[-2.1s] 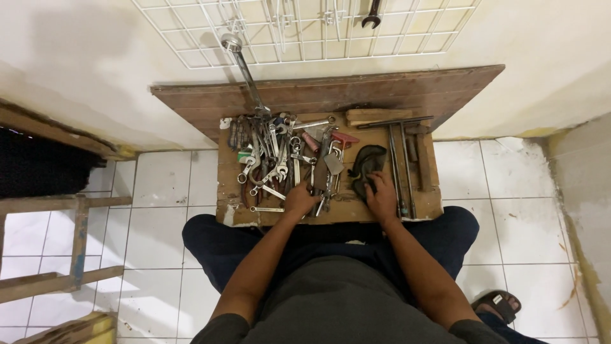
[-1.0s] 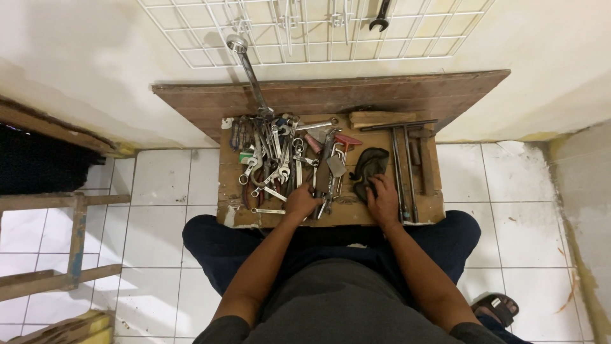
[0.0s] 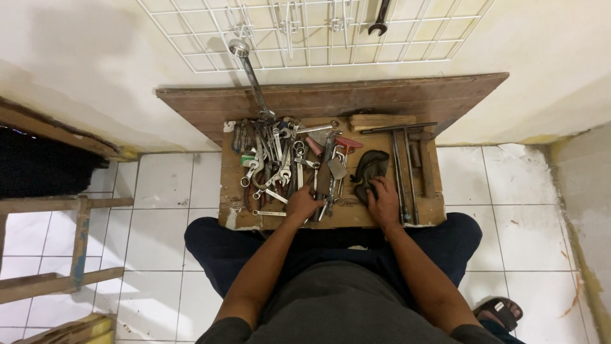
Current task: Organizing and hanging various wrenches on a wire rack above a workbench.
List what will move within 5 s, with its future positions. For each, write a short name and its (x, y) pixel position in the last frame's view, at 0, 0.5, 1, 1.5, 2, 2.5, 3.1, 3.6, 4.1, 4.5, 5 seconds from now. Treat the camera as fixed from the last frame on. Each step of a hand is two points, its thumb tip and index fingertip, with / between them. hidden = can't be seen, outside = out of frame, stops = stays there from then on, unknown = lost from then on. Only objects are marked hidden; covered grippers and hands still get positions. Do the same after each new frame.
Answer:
black combination wrench: (383, 11) (383, 11) (383, 11) (383, 11) outside outside outside outside (380, 4) (382, 5) outside
left hand: (326, 203)/(312, 196) (325, 204)/(313, 198) (338, 115)/(328, 125) outside outside outside outside outside outside outside (347, 17)/(359, 13)
right hand: (367, 189)/(369, 181) (369, 190)/(367, 180) (398, 101)/(405, 95) outside outside outside outside outside outside outside outside

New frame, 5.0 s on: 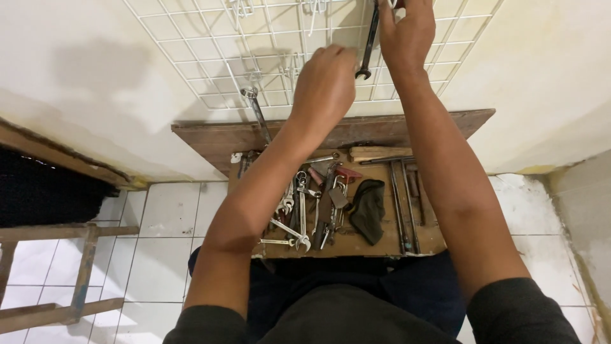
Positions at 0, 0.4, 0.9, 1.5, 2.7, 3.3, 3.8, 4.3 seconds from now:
left hand: (342, 63)/(353, 58) (238, 64)/(238, 67) outside (221, 9)/(222, 9) (226, 1)/outside (298, 212)/(296, 208) (311, 235)/(308, 233) (291, 232)/(287, 231)
right hand: outside (385, 10)/outside (382, 12)/outside (384, 11)/outside (393, 25)/outside (355, 221)/(362, 199) (380, 213)/(381, 207) (379, 221)/(379, 215)

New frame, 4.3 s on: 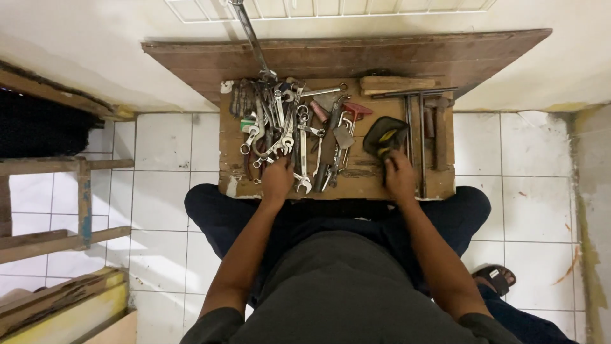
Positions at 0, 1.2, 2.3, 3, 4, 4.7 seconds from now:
large silver combination wrench: (304, 150) (304, 150) (305, 135) (306, 140) (315, 140) (294, 172)
slim silver wrench: (297, 177) hidden (271, 176) stops
left hand: (291, 166)/(287, 165) (302, 157)/(294, 161) (309, 150)/(302, 146) (306, 142)/(305, 148) (318, 163)/(315, 163) (291, 188)/(290, 192)
right hand: (388, 158)/(389, 152) (372, 167)/(376, 155) (373, 166)/(376, 155) (372, 166)/(377, 155) (323, 125)/(325, 120) (329, 128)/(327, 122)

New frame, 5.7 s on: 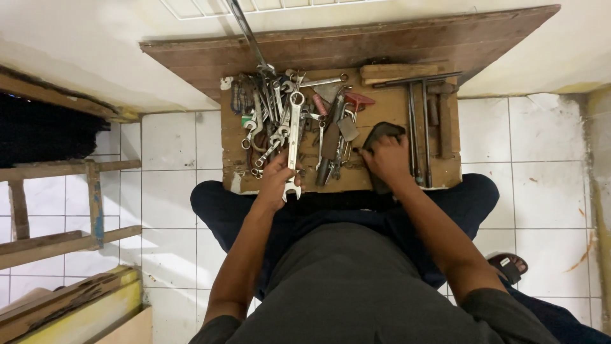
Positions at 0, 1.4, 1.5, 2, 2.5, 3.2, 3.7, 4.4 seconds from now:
large silver combination wrench: (294, 143) (315, 145) (315, 145) (320, 147) (333, 146) (332, 149) (330, 148) (327, 144)
small gray sandpaper piece: (347, 129) (384, 133) (388, 134) (380, 137) (334, 137) (339, 113) (333, 123) (337, 120)
left hand: (295, 172)/(295, 151) (310, 170)/(313, 159) (312, 168)/(317, 162) (316, 171)/(319, 163) (324, 172)/(327, 160) (321, 175)/(325, 165) (319, 171)/(323, 166) (317, 172)/(319, 167)
right hand: (361, 151)/(372, 146) (391, 134)/(393, 131) (397, 136)/(397, 131) (388, 143)/(388, 139) (336, 158)/(333, 147) (358, 121)/(341, 112) (346, 143)/(326, 134) (353, 144)/(332, 128)

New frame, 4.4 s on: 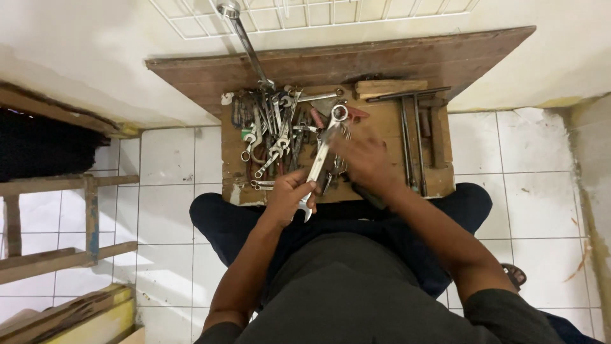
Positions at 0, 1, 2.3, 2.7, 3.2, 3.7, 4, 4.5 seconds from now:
small gray sandpaper piece: (331, 134) (334, 122) (307, 161) (307, 165) (324, 146) (335, 116) (327, 140) (328, 130)
right hand: (347, 157)/(327, 142) (347, 138)/(333, 129) (326, 176)/(307, 168) (327, 179)/(308, 172) (333, 154)/(319, 150) (347, 133)/(335, 123) (343, 150)/(324, 141) (348, 144)/(329, 136)

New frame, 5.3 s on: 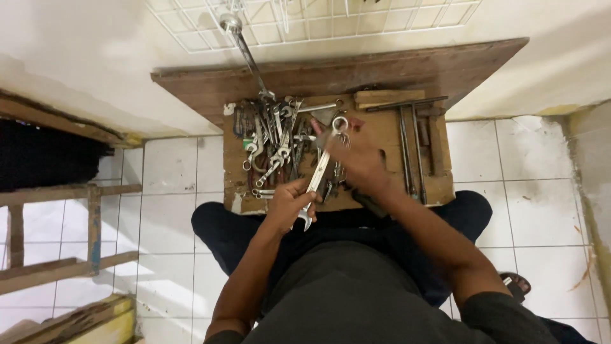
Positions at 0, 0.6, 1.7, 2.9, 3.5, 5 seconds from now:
small gray sandpaper piece: (324, 140) (323, 149) (324, 151) (306, 170) (329, 139) (317, 149)
right hand: (326, 145)/(315, 137) (338, 169)/(319, 162) (336, 165)/(324, 159) (326, 183)/(308, 177) (337, 149)/(325, 140) (329, 162)/(313, 151)

